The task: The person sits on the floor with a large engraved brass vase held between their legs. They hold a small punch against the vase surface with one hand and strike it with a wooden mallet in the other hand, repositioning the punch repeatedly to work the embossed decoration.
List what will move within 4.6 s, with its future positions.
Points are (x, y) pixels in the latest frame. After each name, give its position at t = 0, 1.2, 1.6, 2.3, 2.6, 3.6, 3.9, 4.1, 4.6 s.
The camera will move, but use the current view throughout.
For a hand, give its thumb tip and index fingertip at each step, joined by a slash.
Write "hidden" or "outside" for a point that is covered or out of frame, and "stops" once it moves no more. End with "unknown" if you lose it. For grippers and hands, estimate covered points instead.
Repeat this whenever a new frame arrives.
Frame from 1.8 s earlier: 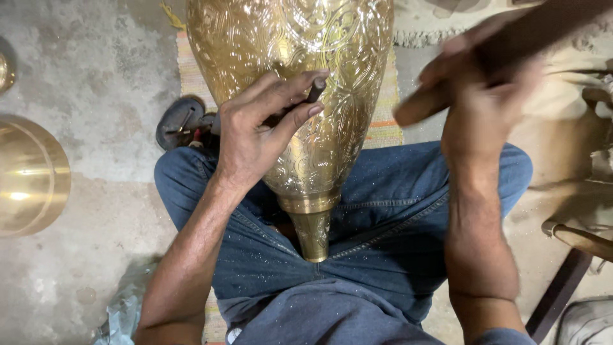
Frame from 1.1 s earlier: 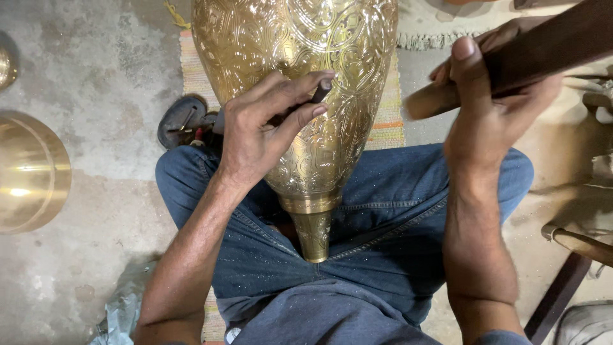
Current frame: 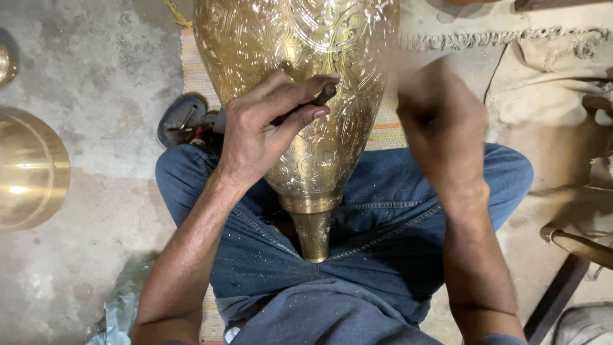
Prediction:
small dark metal punch: (325, 95) (302, 83) (293, 90) (292, 93) (290, 89) (292, 93) stops
wooden mallet stick: (417, 77) (394, 75) (407, 32) (407, 35) (407, 5) (414, 52) (400, 50) (404, 67) (405, 62)
left hand: (322, 115)/(326, 82) (305, 100)/(296, 74) (305, 104)/(283, 75) (301, 104)/(279, 76) (300, 104)/(281, 75) (299, 105)/(282, 76) (300, 104)/(283, 80) (299, 106)/(288, 89) (301, 105)/(288, 81)
right hand: (401, 98)/(418, 93) (394, 83)/(417, 79) (408, 24)/(418, 9) (396, 27)/(398, 14) (392, 15)/outside (401, 38)/(412, 30) (391, 38)/(400, 26) (396, 59)/(409, 49) (401, 55)/(417, 48)

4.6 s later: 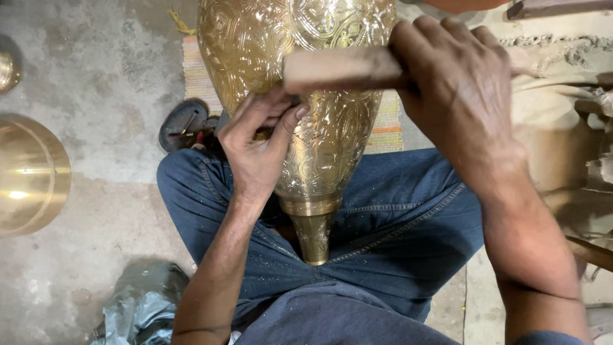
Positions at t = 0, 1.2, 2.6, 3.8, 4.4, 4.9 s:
small dark metal punch: (297, 99) (310, 84) (315, 85) (317, 87) stops
wooden mallet stick: (402, 68) (434, 23) (426, 37) (440, 40) (387, 72) (409, 71)
left hand: (302, 109)/(289, 86) (313, 103)/(304, 73) (315, 108)/(306, 81) (314, 108)/(309, 81) (317, 108)/(311, 90) (317, 109)/(314, 83)
right hand: (398, 62)/(414, 55) (406, 23)/(425, 15) (383, 55)/(406, 52) (403, 52)/(422, 22) (388, 72)/(402, 64) (396, 79)/(406, 68)

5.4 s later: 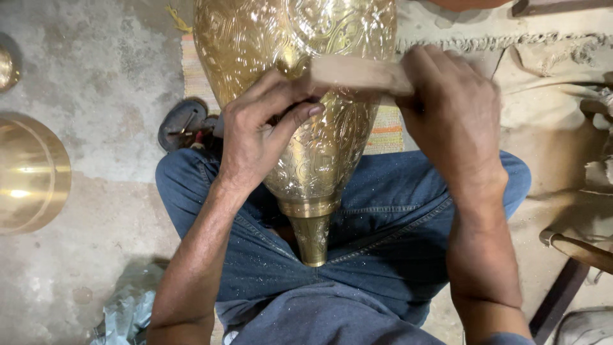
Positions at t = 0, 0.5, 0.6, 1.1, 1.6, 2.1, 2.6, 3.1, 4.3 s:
small dark metal punch: (314, 98) (309, 88) (308, 86) (322, 92) (322, 90) (323, 88) (324, 89) (324, 89) hidden
wooden mallet stick: (393, 79) (397, 89) (399, 64) (382, 57) (403, 61) (399, 60) (392, 61) (393, 61) (382, 73)
left hand: (318, 112)/(314, 93) (310, 108)/(306, 93) (312, 102)/(304, 79) (323, 110)/(313, 79) (322, 107)/(313, 93) (326, 105)/(316, 94) (323, 106)/(316, 90) stops
right hand: (398, 82)/(413, 79) (399, 88)/(412, 80) (402, 65)/(418, 61) (370, 66)/(387, 33) (407, 57)/(422, 49) (394, 58)/(414, 47) (394, 58)/(407, 45) (395, 64)/(407, 51) (389, 74)/(395, 60)

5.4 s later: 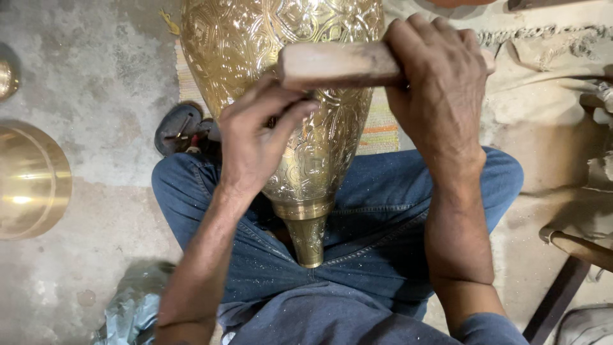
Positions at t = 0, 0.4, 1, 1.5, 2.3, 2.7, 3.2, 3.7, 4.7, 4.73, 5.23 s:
small dark metal punch: (309, 95) (285, 93) (296, 76) (296, 79) (296, 80) (295, 77) (293, 76) (292, 75) (289, 74) (288, 75) (286, 81)
wooden mallet stick: (385, 64) (386, 53) (406, 3) (409, 22) (402, 20) (411, 24) (412, 26) (402, 20) (383, 11) stops
left hand: (309, 103)/(305, 91) (295, 102)/(277, 81) (304, 90)/(291, 67) (303, 89)/(293, 75) (303, 88)/(293, 78) (300, 89)/(290, 74) (299, 87)/(290, 73) (298, 88)/(287, 69) (298, 91)/(282, 68) (299, 91)/(284, 70) (298, 94)/(279, 70)
right hand: (395, 55)/(401, 51) (387, 54)/(394, 38) (420, 19)/outside (408, 18)/(414, 1) (417, 21)/(411, 3) (408, 17)/(424, 13) (417, 12)/(418, 5) (403, 20)/(411, 5) (390, 26)/(408, 17) (388, 29)/(406, 20) (414, 18)/(422, 0)

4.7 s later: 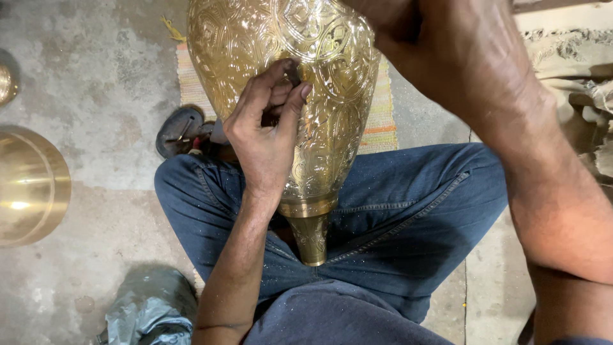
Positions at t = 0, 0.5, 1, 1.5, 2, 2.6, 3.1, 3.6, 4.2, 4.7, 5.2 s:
small dark metal punch: (292, 76) (289, 82) (290, 84) (291, 81) (294, 83) (297, 83) (300, 83) (302, 83) (306, 86) (305, 87) (285, 84)
wooden mallet stick: (388, 13) (387, 13) (387, 15) (387, 17) (370, 29) (381, 20) (404, 17) (404, 26) (381, 51) (371, 16) (364, 25)
left hand: (302, 91)/(288, 71) (301, 94)/(283, 71) (301, 95)/(281, 74) (301, 95)/(285, 74) (304, 97)/(289, 78) (305, 98)/(290, 72) (307, 101)/(292, 74) (309, 103)/(297, 82) (311, 105)/(302, 89) (307, 109)/(301, 87) (297, 92)/(276, 78)
right hand: (388, 30)/(406, 21) (413, 20)/(420, 3) unknown

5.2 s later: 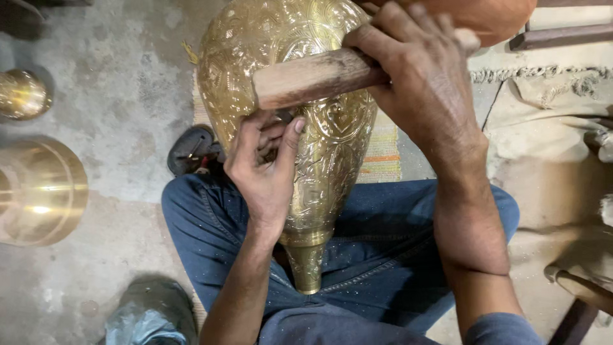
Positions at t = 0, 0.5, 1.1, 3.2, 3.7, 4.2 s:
small dark metal punch: (286, 117) (285, 114) (293, 101) (283, 92) hidden hidden
wooden mallet stick: (364, 66) (378, 55) (388, 54) hidden (357, 47) (356, 52)
left hand: (297, 125)/(278, 111) (295, 119)/(274, 106) (300, 105)/(282, 98) (296, 97)/(275, 86) (296, 97)/(278, 92) (297, 98)/(280, 90)
right hand: (359, 70)/(357, 36) (388, 62)/(381, 35) (390, 56)/(383, 35) unknown

